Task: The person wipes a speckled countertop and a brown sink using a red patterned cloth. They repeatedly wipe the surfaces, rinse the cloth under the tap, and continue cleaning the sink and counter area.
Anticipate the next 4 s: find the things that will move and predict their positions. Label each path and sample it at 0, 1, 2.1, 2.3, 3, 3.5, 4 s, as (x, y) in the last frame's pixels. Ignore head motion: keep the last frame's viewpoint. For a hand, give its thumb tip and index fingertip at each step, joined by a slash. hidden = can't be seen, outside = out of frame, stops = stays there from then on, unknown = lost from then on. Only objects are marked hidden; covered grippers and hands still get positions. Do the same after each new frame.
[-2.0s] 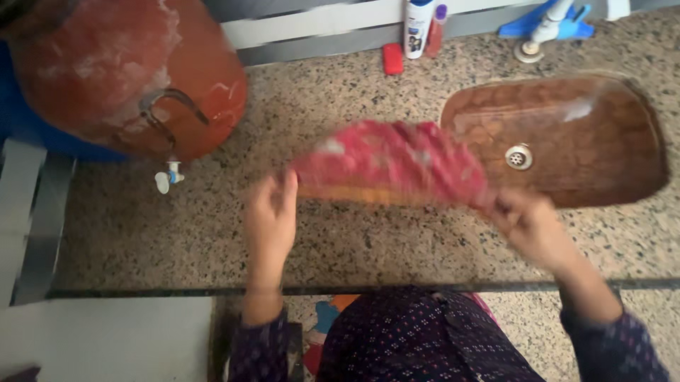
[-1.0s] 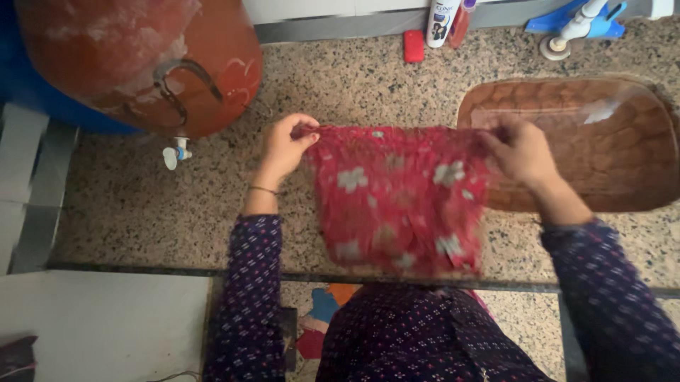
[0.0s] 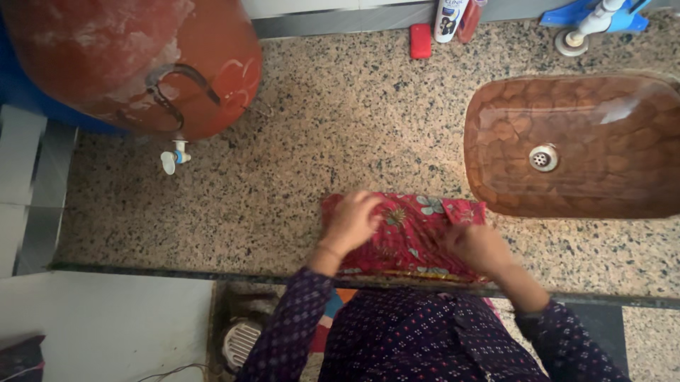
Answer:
red patterned cloth: (406, 236) (433, 213) (426, 204) (422, 233) (432, 212) (348, 144) (372, 175)
left hand: (380, 218)/(381, 200) (420, 228)/(433, 217) (387, 236)/(389, 206) (382, 267)/(381, 255) (435, 226)/(451, 209) (355, 153)/(353, 129) (381, 195)/(385, 168)
right hand: (448, 237)/(454, 241) (475, 208)/(428, 214) (454, 253)/(452, 238) (450, 284)/(449, 278) (478, 230)/(488, 216) (504, 244)/(522, 227) (495, 236)/(511, 218)

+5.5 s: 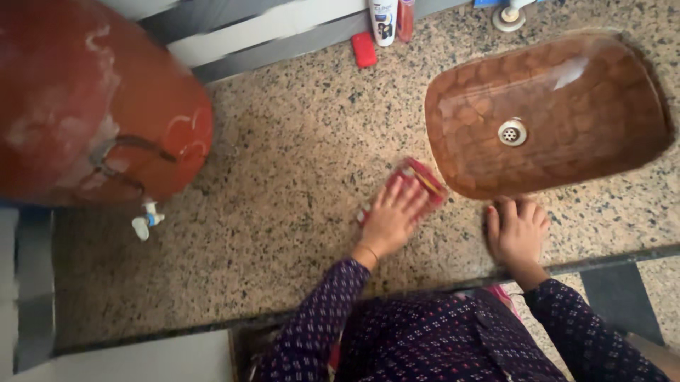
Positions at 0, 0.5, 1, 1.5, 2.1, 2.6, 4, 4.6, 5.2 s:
red patterned cloth: (412, 191) (433, 243) (538, 200) (651, 190) (495, 229) (671, 167) (402, 158) (456, 33) (391, 122)
left hand: (421, 218)/(426, 191) (388, 254)/(388, 233) (424, 218)/(414, 200) (440, 215)/(426, 192) (454, 220)/(426, 191) (451, 217)/(422, 191) (443, 201)/(410, 179) (433, 199)/(410, 182) (438, 200)/(409, 181)
right hand: (490, 211)/(500, 199) (404, 275)/(388, 252) (529, 216)/(526, 208) (616, 186)/(638, 162) (488, 264)/(466, 247) (663, 183)/(659, 165) (410, 177)/(391, 166) (460, 47)/(456, 35) (397, 144)/(375, 130)

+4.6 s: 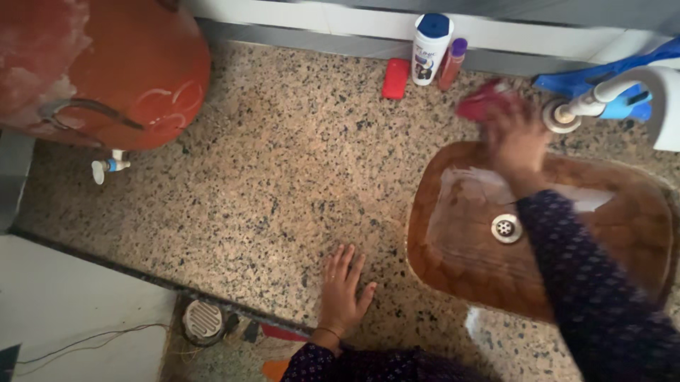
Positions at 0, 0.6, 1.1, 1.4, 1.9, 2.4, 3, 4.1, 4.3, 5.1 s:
red patterned cloth: (492, 108) (379, 173) (403, 310) (524, 377) outside (488, 332) (424, 326) outside outside outside
left hand: (374, 281)/(363, 252) (377, 288)/(358, 254) (372, 296)/(351, 261) (369, 294)/(359, 271) (364, 291)/(357, 273) (369, 287)/(358, 269) (368, 288)/(358, 270) (400, 256)/(382, 234) (402, 256)/(384, 234) (424, 242)/(394, 226)
right hand: (488, 126)/(491, 110) (373, 199)/(358, 174) (409, 345)/(381, 323) outside (678, 366)/outside (449, 342)/(469, 313) (415, 344)/(413, 328) outside outside outside

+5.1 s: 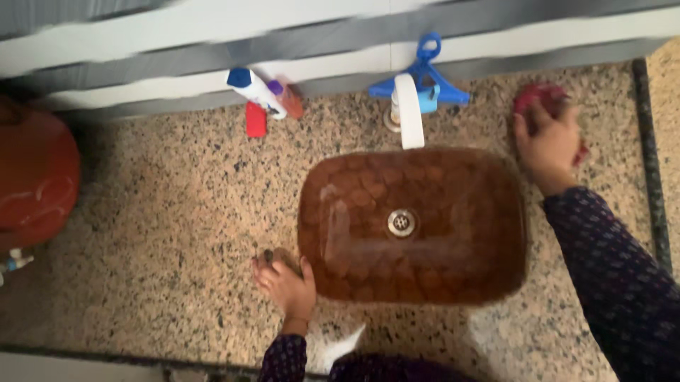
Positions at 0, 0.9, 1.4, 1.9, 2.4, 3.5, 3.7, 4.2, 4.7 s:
red patterned cloth: (544, 115) (376, 172) (349, 129) (408, 140) (562, 174) (382, 305) (365, 313) (470, 350) (519, 332)
left hand: (303, 259)/(273, 251) (301, 261)/(273, 254) (300, 262)/(271, 254) (299, 260)/(271, 255) (298, 263)/(272, 258) stops
right hand: (518, 122)/(534, 106) (375, 191)/(369, 166) (356, 148)/(347, 131) (419, 159)/(409, 142) (554, 203)/(559, 177) (382, 332)/(370, 311) (370, 331)/(354, 317) (552, 349)/(546, 336) (499, 329)/(514, 300)

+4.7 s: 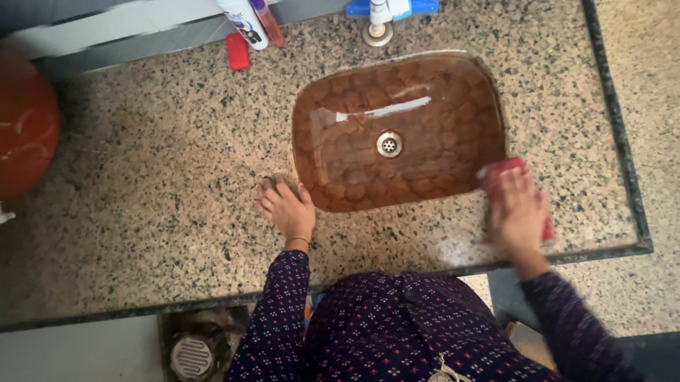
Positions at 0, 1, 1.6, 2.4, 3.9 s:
red patterned cloth: (514, 199) (597, 206) (472, 229) (350, 234) (288, 227)
left hand: (301, 186)/(279, 179) (303, 187)/(283, 177) (304, 189)/(285, 176) (306, 216)/(302, 208) (307, 230)/(278, 212)
right hand: (497, 201)/(507, 172) (567, 212)/(596, 189) (431, 242)/(461, 215) (336, 277)/(329, 240) (430, 201)/(434, 190)

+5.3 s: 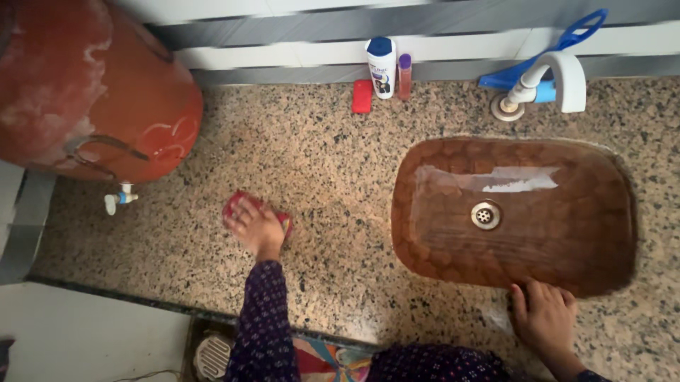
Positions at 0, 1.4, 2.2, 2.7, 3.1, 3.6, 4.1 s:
red patterned cloth: (253, 216) (279, 243) (367, 184) (387, 286) (308, 236) (348, 240) (471, 313)
left hand: (264, 206)/(241, 197) (286, 249)/(263, 228) (379, 190)/(368, 163) (392, 304)/(391, 270) (318, 242)/(300, 219) (363, 247)/(344, 223) (481, 321)/(475, 283)
right hand: (515, 288)/(523, 282) (458, 291)/(469, 276) (452, 289)/(460, 282) (465, 300)/(471, 289) (505, 295)/(519, 287) (511, 299)/(518, 292) (524, 304)/(530, 294)

